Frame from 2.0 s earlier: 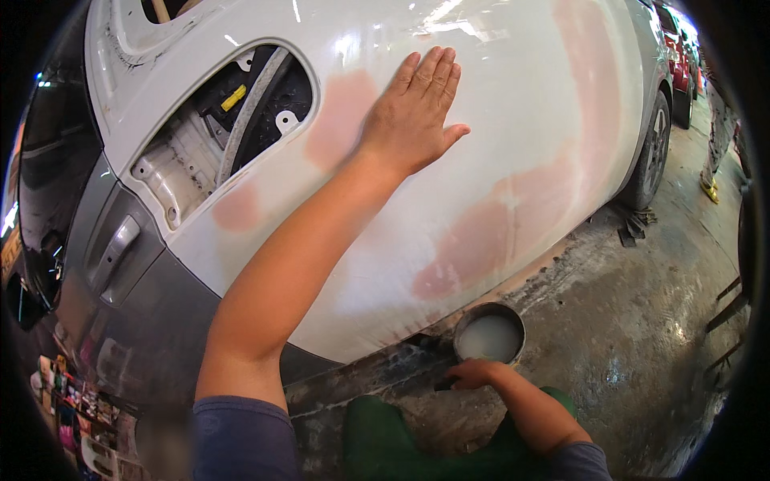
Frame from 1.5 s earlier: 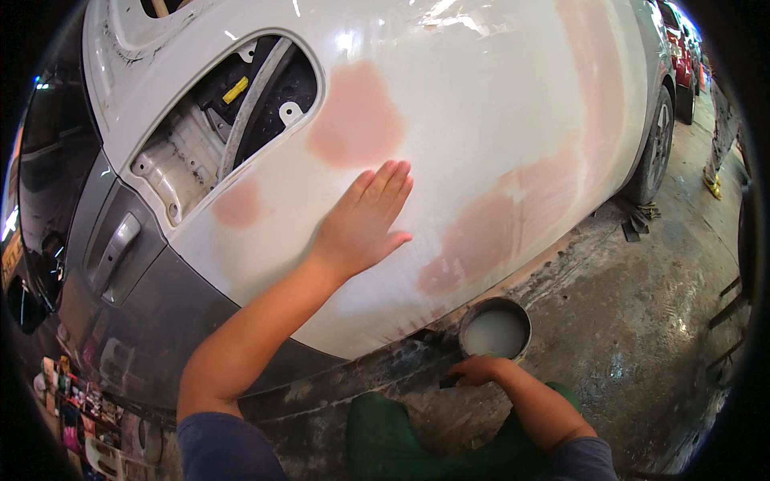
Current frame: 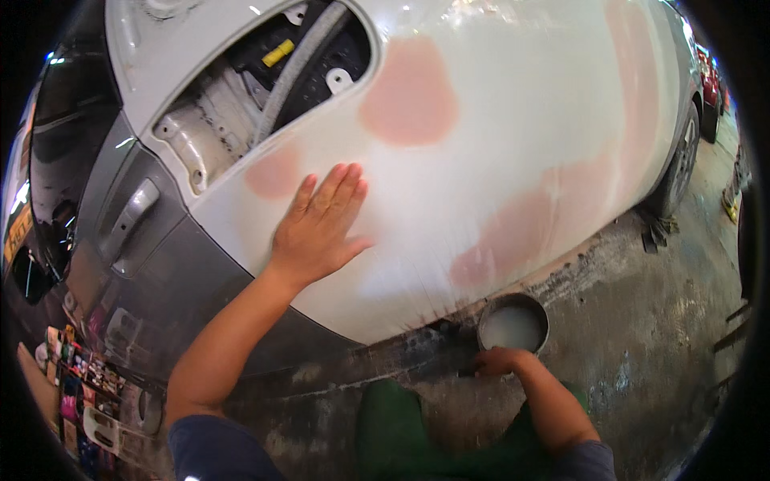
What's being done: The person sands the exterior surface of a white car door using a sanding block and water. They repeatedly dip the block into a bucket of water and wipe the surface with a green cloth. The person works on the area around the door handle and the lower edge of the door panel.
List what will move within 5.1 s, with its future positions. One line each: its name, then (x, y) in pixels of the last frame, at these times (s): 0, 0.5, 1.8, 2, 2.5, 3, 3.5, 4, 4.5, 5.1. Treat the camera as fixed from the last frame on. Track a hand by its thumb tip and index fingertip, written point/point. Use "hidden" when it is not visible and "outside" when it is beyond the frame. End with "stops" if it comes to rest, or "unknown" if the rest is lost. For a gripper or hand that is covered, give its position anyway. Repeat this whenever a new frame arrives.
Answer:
black sanding block: (468, 372) (541, 312) hidden hidden hidden hidden (522, 366) (503, 346) (514, 347) (452, 287)
green cloth: hidden hidden (471, 361) (485, 377) (494, 381) (500, 383) (510, 348) (481, 369) (490, 425) hidden
left hand: (369, 241)/(362, 180) (487, 355)/(494, 337) (488, 387)/(484, 377) (493, 374)/(489, 371) (501, 378)/(501, 380) (508, 391)/(507, 382) (517, 355)/(519, 337) (489, 352)/(486, 349) (495, 374)/(496, 366) (467, 260)/(488, 305)
right hand: (479, 377)/(471, 363) (538, 326)/(545, 314) (513, 345)/(521, 336) (511, 344)/(518, 334) (513, 339)/(519, 332) (521, 335)/(527, 327) (513, 355)/(514, 352) (505, 348)/(511, 345) (511, 368)/(526, 332) (542, 331)/(493, 146)

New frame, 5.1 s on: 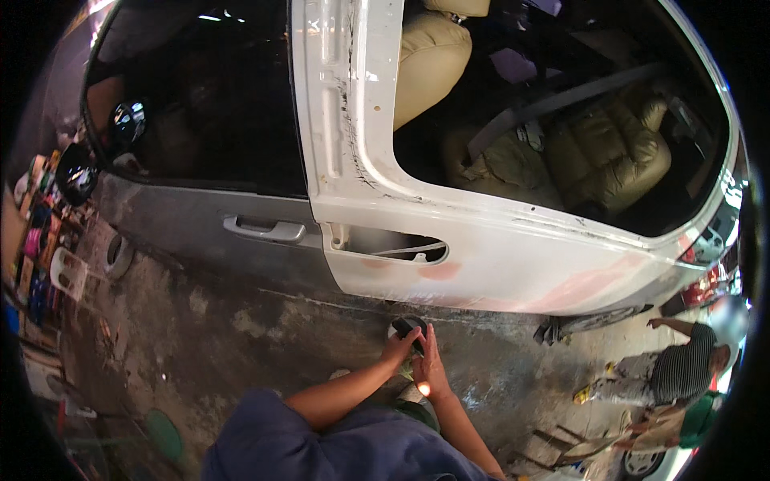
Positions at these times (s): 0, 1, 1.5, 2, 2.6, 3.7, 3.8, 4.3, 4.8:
black sanding block: (408, 327) (367, 289) (371, 269) (363, 266) (395, 264) (395, 263) (371, 261) (352, 259) (386, 261)
green cloth: hidden (393, 246) (375, 226) (374, 229) (379, 222) (380, 219) (379, 220) (376, 220) (380, 245)
left hand: (416, 328)/(414, 335) (364, 281)/(360, 284) (365, 265)/(358, 267) (370, 264)/(360, 266) (395, 263)/(376, 268) (400, 260)/(380, 265) (379, 260)/(360, 265) (366, 258)/(349, 262) (390, 260)/(371, 264)
right hand: (419, 359)/(434, 329) (393, 248)/(380, 225) (373, 233)/(355, 220) (374, 237)/(353, 225) (379, 228)/(356, 215) (375, 222)/(354, 207) (374, 223)/(353, 208) (367, 222)/(353, 208) (366, 252)/(360, 237)

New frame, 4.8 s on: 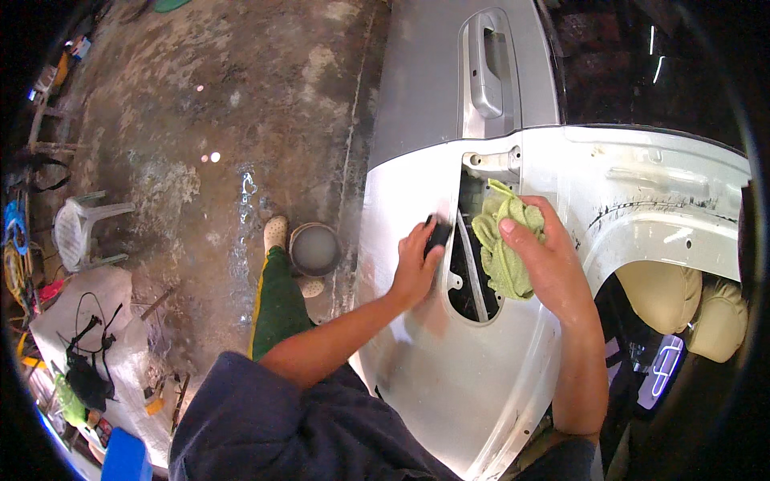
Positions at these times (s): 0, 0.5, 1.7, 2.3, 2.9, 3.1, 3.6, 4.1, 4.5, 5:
black sanding block: (438, 234) (436, 227) (436, 208) (440, 191) (433, 245) (437, 187) (433, 187) (438, 207) (431, 180) (435, 198)
left hand: (440, 239)/(432, 213) (436, 236)/(426, 213) (434, 222)/(429, 196) (438, 211)/(432, 185) (435, 257)/(429, 229) (439, 206)/(434, 182) (436, 203)/(428, 179) (440, 217)/(431, 193) (437, 199)/(426, 176) (439, 209)/(429, 186)

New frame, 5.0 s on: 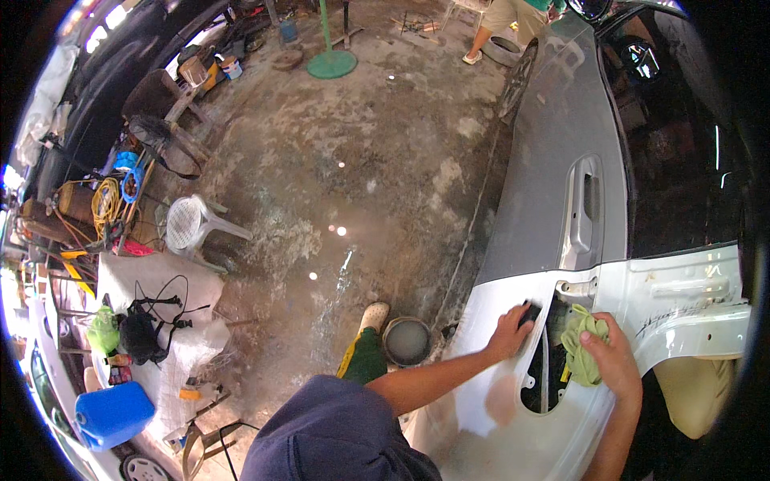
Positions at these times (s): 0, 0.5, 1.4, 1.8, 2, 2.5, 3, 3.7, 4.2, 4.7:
black sanding block: (528, 315) (520, 332) (525, 341) (531, 324) (521, 354) (533, 320) (538, 296) (522, 355) (528, 338) (531, 302)
left hand: (529, 325)/(525, 305) (521, 342)/(520, 322) (522, 351)/(522, 328) (528, 336)/(528, 313) (519, 362)/(519, 340) (529, 335)/(529, 312) (537, 312)/(533, 291) (521, 362)/(521, 338) (526, 350)/(525, 326) (531, 319)/(527, 300)

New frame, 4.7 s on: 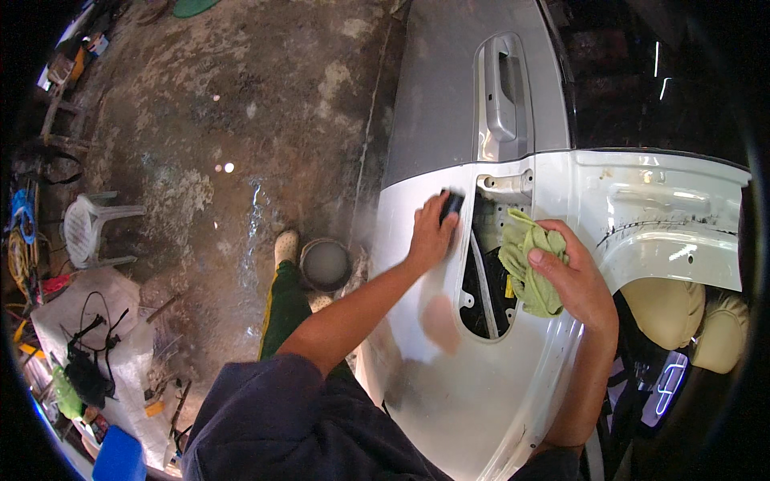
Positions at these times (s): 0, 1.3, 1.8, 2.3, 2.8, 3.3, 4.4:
black sanding block: (451, 206) (452, 205) (457, 201) (453, 236) (454, 271) (456, 257) (451, 220)
left hand: (454, 226)/(445, 204) (451, 225)/(444, 202) (456, 220)/(451, 195) (453, 247)/(445, 220) (454, 279)/(448, 252) (456, 264)/(448, 237) (451, 237)/(444, 213)

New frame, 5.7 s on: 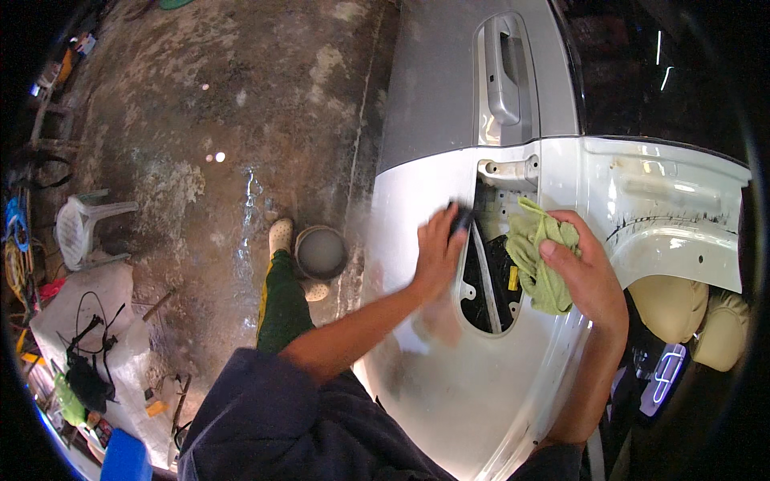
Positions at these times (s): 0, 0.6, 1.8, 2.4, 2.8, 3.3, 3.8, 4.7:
black sanding block: (460, 220) (449, 188) (434, 205) (444, 247) (446, 256) (444, 243) (449, 205) (455, 167)
left hand: (460, 227)/(450, 201) (451, 207)/(441, 184) (438, 223)/(429, 202) (445, 253)/(437, 227) (448, 261)/(439, 234) (446, 253)/(440, 226) (447, 224)/(442, 195) (455, 187)/(447, 161)

